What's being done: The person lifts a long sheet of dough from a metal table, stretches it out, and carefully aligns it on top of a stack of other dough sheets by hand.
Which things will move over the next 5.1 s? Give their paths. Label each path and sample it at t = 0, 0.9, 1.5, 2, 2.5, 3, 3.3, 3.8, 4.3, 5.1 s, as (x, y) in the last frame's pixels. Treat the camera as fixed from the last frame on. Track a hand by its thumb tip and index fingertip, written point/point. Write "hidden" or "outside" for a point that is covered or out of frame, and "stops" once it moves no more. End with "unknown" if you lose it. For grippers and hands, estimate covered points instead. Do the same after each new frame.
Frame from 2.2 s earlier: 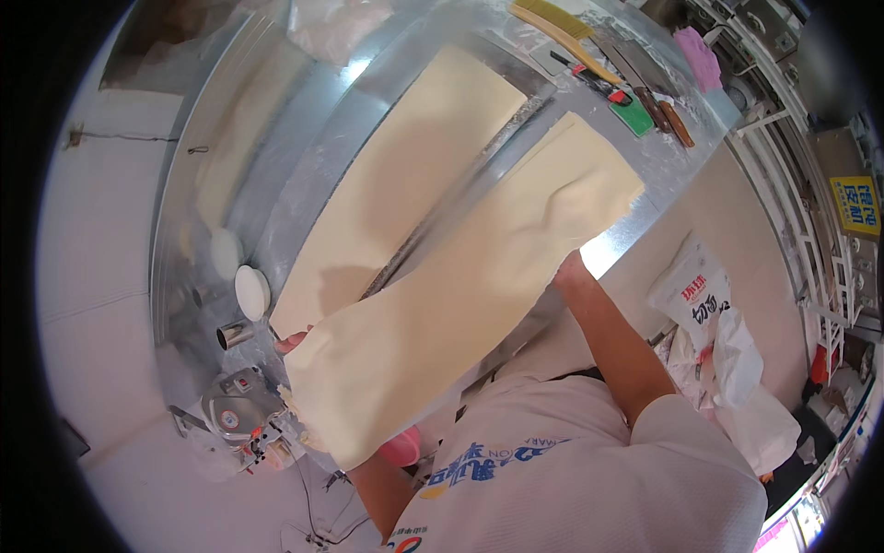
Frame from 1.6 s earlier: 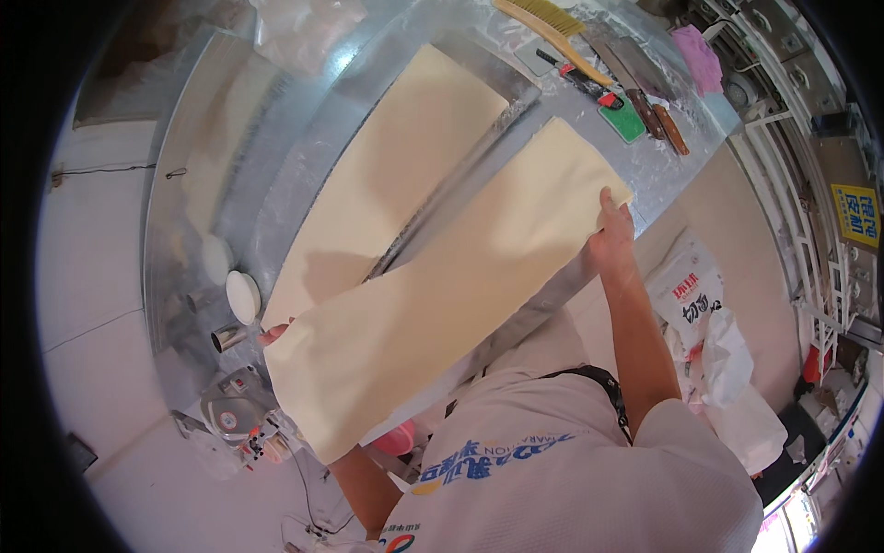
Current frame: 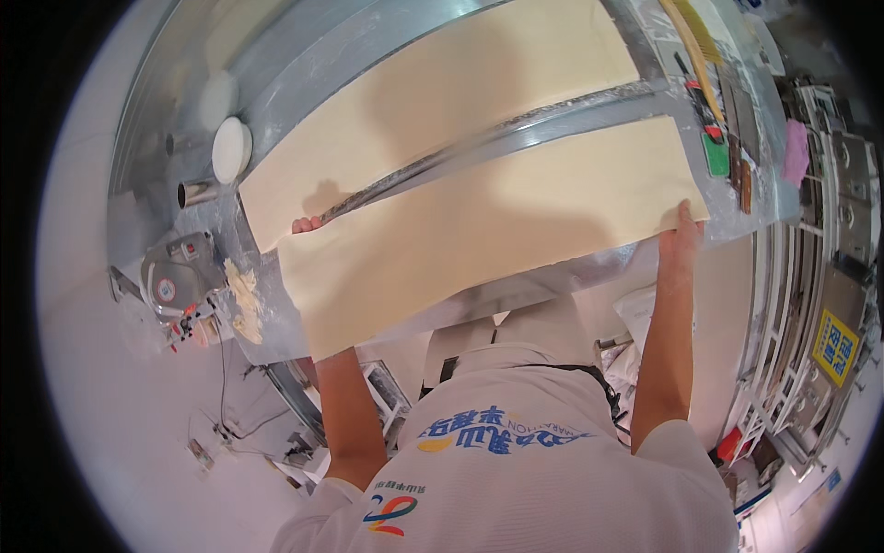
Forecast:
long pale dough sheet: (490, 221) (486, 238) (405, 267) (411, 249) (385, 261) (400, 254) (400, 254) (400, 254) (400, 254) (486, 225)
left hand: (303, 249)/(314, 226) (312, 264)/(317, 241) (322, 287)/(325, 268) (329, 278)/(332, 257) (317, 320)/(323, 311) (318, 328)/(316, 328) (306, 288)/(292, 286) (306, 285)/(299, 287) (304, 283)/(302, 286) (291, 298)/(293, 302)
right hand: (681, 199)/(688, 192) (697, 198)/(700, 192) (385, 224)/(379, 212) (291, 275)/(308, 263) (293, 274)/(297, 264) (294, 267)/(285, 266) (345, 285)/(332, 282) (366, 274)/(352, 272) (415, 272)/(395, 265) (683, 192)/(690, 182)

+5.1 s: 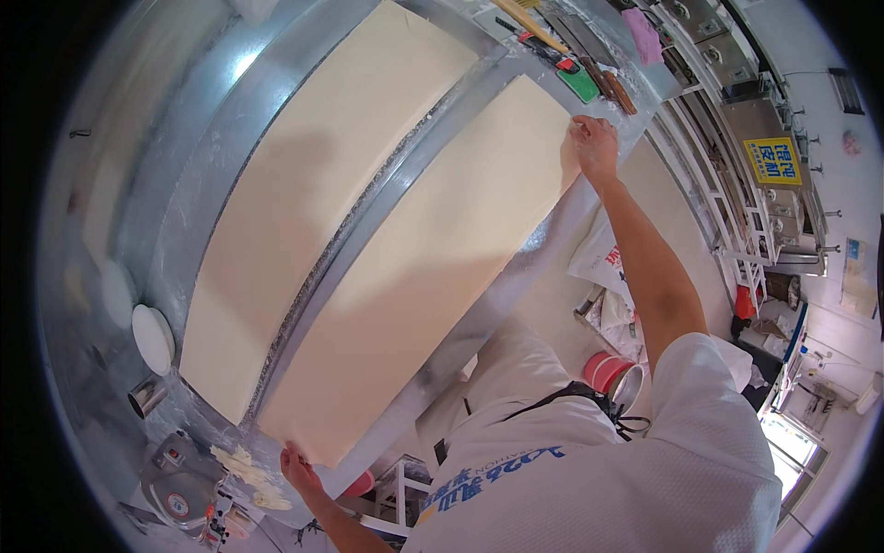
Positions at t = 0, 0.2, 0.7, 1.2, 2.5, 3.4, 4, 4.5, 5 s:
long pale dough sheet: (421, 270) (428, 269) (424, 266) (419, 262) (484, 202) (494, 193) (455, 217) (412, 292) (367, 340)
left hand: (287, 444)/(292, 446) (290, 441)/(297, 444) (285, 447)/(292, 450) (282, 437)/(278, 437) (488, 111)/(482, 110) (515, 93)/(506, 91) (512, 86)/(506, 84) (488, 304)/(486, 307) (436, 388)/(444, 386)
right hand: (575, 130)/(576, 118) (579, 130)/(582, 116) (576, 123)/(578, 117) (572, 130)/(569, 122) (567, 167)/(563, 167) (579, 156)/(585, 162) (585, 153)/(591, 162) (470, 214)/(463, 205) (371, 282)/(352, 273)

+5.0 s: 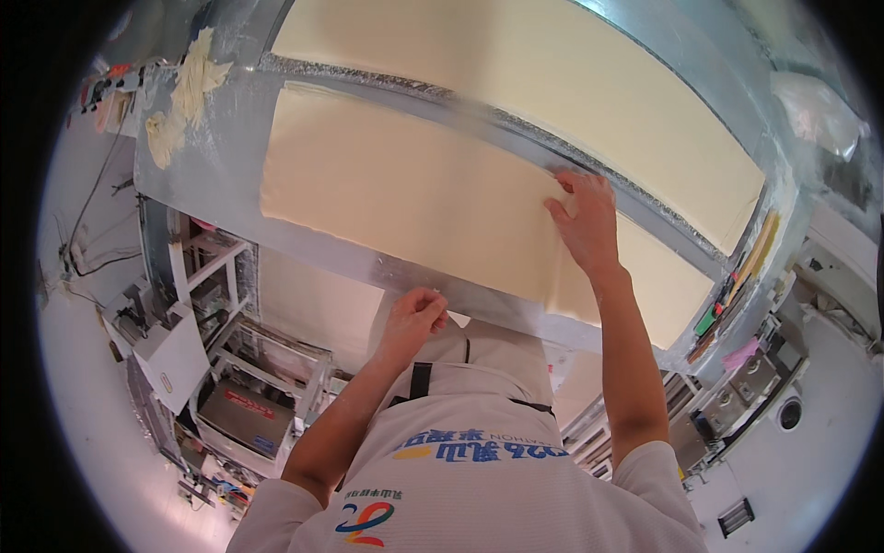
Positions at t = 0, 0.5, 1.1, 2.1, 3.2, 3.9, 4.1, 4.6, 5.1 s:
long pale dough sheet: (463, 200) (468, 200) (452, 208) (438, 182) (475, 189) (456, 186) (452, 193) (455, 189) (465, 174)
left hand: (441, 299)/(442, 305) (479, 224)/(481, 196) (494, 173)/(493, 162) (375, 137)/(383, 111) (323, 121)/(341, 105) (328, 108)/(319, 97) (326, 112)/(324, 99) (332, 107)/(337, 87) (319, 116)/(299, 103)
right hand: (553, 203)/(560, 181) (549, 212)/(550, 204) (558, 212)/(566, 188) (305, 228)/(307, 226) (298, 204)/(295, 211) (291, 213)/(291, 216) (297, 216)/(296, 219) (295, 210)/(292, 210) (280, 203)/(275, 206)

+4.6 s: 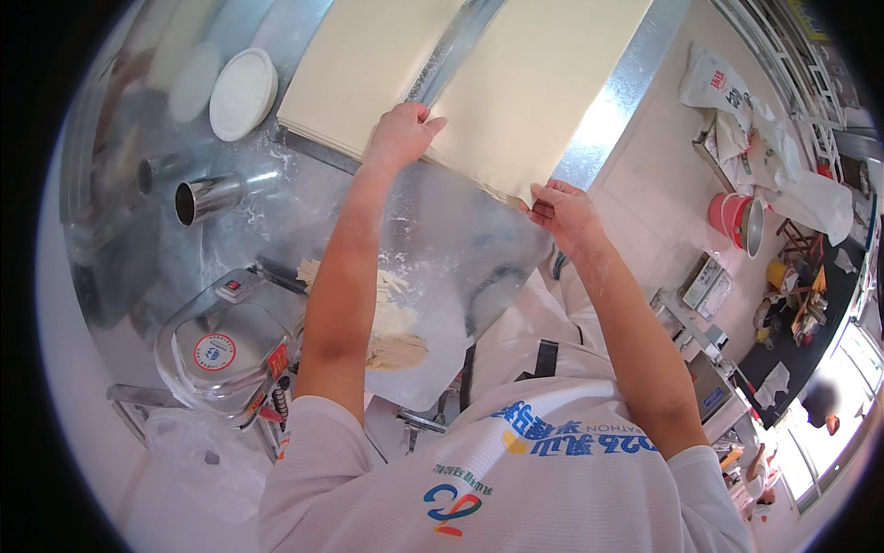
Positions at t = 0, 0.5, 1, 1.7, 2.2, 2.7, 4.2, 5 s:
long pale dough sheet: (541, 69) (528, 60) (540, 59) (529, 58) (523, 14) (523, 14) (523, 14) (575, 21)
left hand: (444, 122)/(424, 125) (448, 142)/(426, 167) (440, 142)/(431, 168) (402, 159)/(400, 178) (376, 161)/(370, 175) (614, 192)/(599, 191) outside outside
right hand: (536, 183)/(534, 188) (526, 187)/(526, 198) (520, 187)/(529, 202) (503, 203)/(515, 220) (560, 211)/(567, 213) (763, 382)/(760, 386) outside outside

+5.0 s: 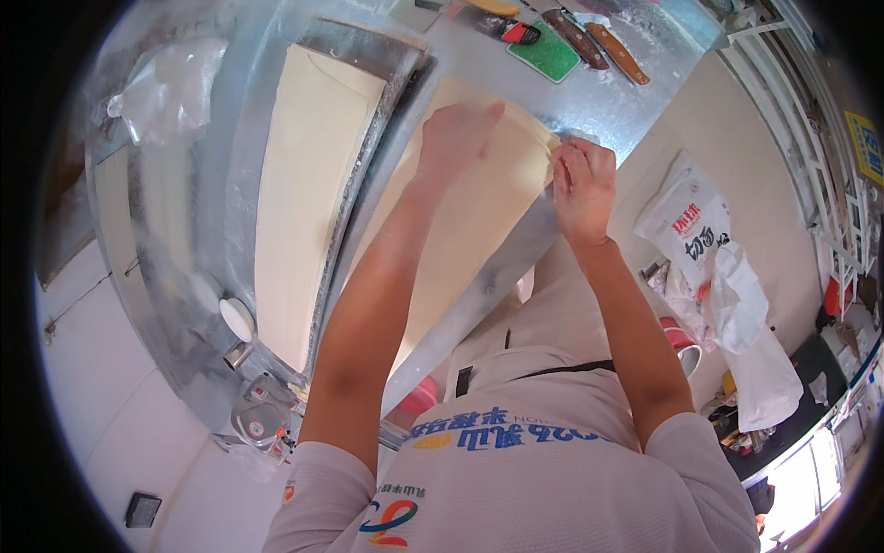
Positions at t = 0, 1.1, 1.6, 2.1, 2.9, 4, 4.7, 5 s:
long pale dough sheet: (439, 242) (442, 230) (412, 236) (437, 252) (425, 254) (458, 225) (456, 234) (460, 241)
left hand: (491, 112)/(475, 137) (476, 86)/(469, 101) (499, 117)/(501, 143) (479, 291)/(490, 306) (353, 375)/(347, 381) (353, 370)/(351, 363) (337, 389)/(340, 385) (343, 393)/(349, 392)
right hand: (554, 161)/(554, 150) (548, 156)/(540, 143) (540, 130)/(545, 123) (529, 100)/(527, 97) (562, 71)/(543, 55) (517, 65)/(520, 69) (540, 58)/(539, 45) (531, 92)/(533, 87)

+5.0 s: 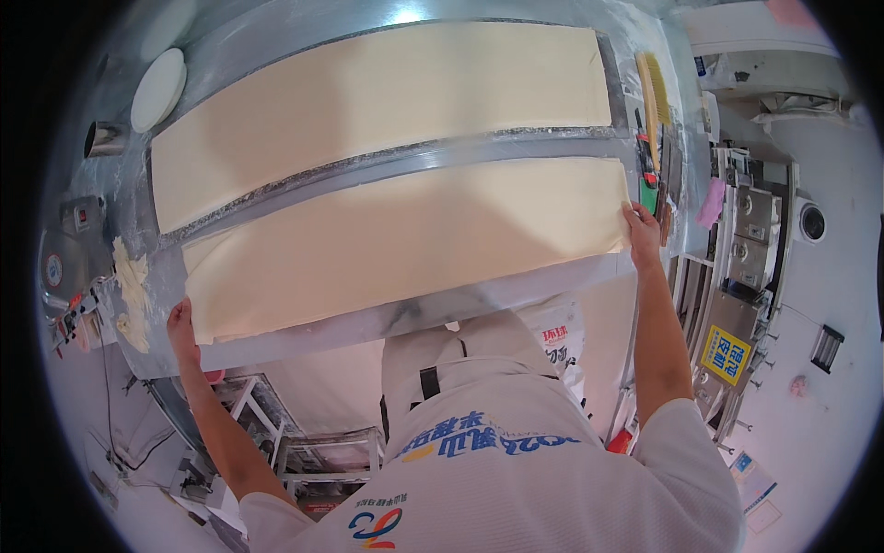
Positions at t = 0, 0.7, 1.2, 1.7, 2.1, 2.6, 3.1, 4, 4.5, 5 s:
long pale dough sheet: (421, 235) (433, 228) (455, 222) (494, 237) (469, 221) (485, 228) (474, 234) (362, 241) stops
left hand: (185, 298)/(191, 302) (364, 218)/(364, 206) (576, 188)/(594, 184) (610, 173)/(615, 170) (595, 155)/(587, 150) (600, 160)/(595, 154) (604, 162)/(599, 157) (238, 327)/(228, 335) (226, 304)/(223, 306) (216, 311)/(202, 305)
right hand: (625, 205)/(623, 203) (615, 197)/(606, 192) (598, 224)/(591, 206) (603, 274)/(597, 259) (601, 233)/(594, 233) (608, 235)/(607, 238) (605, 236)/(609, 243) (498, 236)/(496, 231) (240, 274)/(233, 267) (238, 301)/(224, 296)

